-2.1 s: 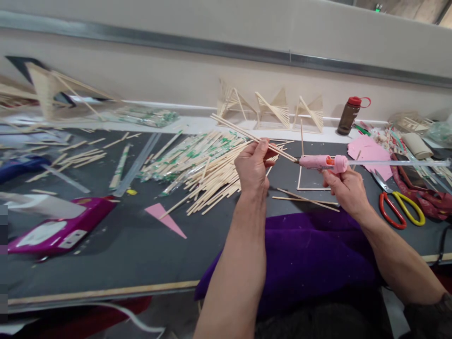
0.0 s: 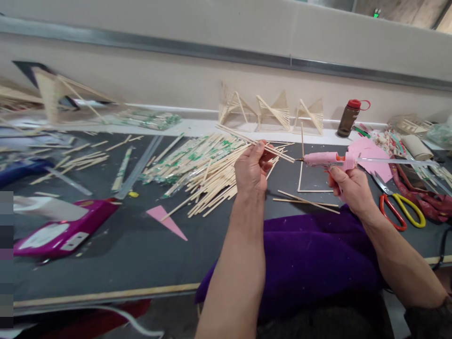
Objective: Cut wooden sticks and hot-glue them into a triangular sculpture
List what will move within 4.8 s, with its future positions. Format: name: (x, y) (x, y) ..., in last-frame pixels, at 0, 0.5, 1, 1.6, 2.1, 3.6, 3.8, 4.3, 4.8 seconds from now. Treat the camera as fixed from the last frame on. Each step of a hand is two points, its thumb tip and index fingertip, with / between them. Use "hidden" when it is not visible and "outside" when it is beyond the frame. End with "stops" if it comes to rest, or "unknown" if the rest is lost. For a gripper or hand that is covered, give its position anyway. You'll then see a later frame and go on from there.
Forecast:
pink hot glue gun: (335, 159) (381, 142) (395, 140) (381, 142) (380, 142) (366, 155) (365, 155) (366, 158) (369, 158)
pair of long wooden sticks: (256, 143) (273, 138) (328, 127) (335, 138) stops
left hand: (266, 137)/(265, 144) (288, 138)/(284, 142) (336, 134)/(332, 137) (339, 144)/(339, 146) (338, 144)/(336, 148) (339, 144)/(340, 147) stops
right hand: (329, 168)/(331, 187) (368, 148)/(356, 162) (389, 140)/(378, 150) (373, 145)/(364, 155) (373, 145)/(363, 156) (358, 158)/(359, 163) (363, 157)/(363, 163) (360, 160)/(360, 161) (367, 159)/(366, 168)

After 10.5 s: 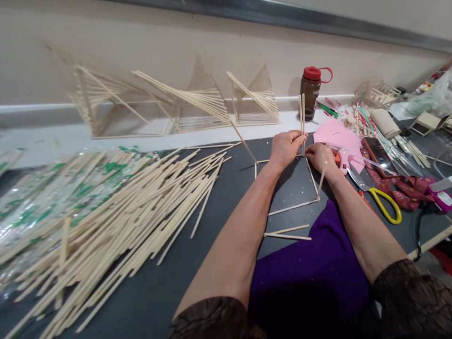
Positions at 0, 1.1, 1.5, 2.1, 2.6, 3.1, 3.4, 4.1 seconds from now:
pair of long wooden sticks: (303, 124) (304, 122) (305, 122) (302, 123) (302, 123) (301, 126) (298, 131) (294, 133)
left hand: (303, 138)/(309, 138) (303, 137)/(309, 137) (303, 137)/(310, 137) (303, 138)/(309, 138) (303, 138)/(308, 137) (303, 140)/(308, 140) (303, 145)/(307, 145) (301, 145)/(303, 149)

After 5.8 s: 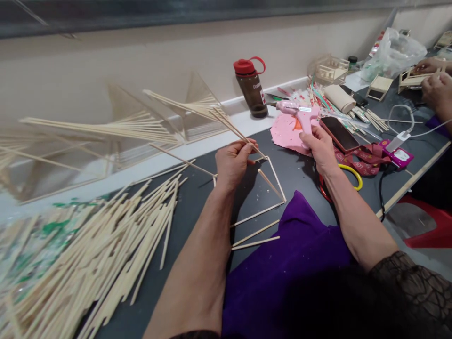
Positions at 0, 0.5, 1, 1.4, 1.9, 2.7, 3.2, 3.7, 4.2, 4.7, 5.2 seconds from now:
pink hot glue gun: (300, 114) (298, 124) (296, 134) (294, 135) (290, 140) (286, 144) stops
pair of long wooden sticks: (239, 133) (239, 133) (237, 132) (238, 133) (235, 133) (231, 132) stops
right hand: (302, 136)/(300, 135) (296, 148)/(293, 135) (290, 136)/(294, 145) (293, 143)/(299, 149) (292, 149)/(299, 153) (287, 153)/(296, 156) (284, 154)/(291, 158) stops

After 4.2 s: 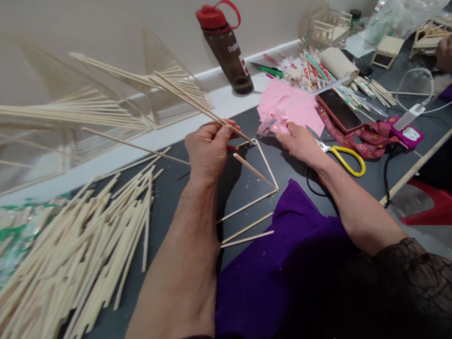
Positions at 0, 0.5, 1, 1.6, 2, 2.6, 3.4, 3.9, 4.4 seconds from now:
right hand: (275, 133)/(282, 140) (274, 132)/(279, 140) (276, 134)/(279, 141) (275, 135)/(279, 140) (275, 134)/(279, 141) (275, 134)/(278, 142) (274, 142)/(272, 141) (276, 136)/(279, 141) (277, 138)/(281, 140)

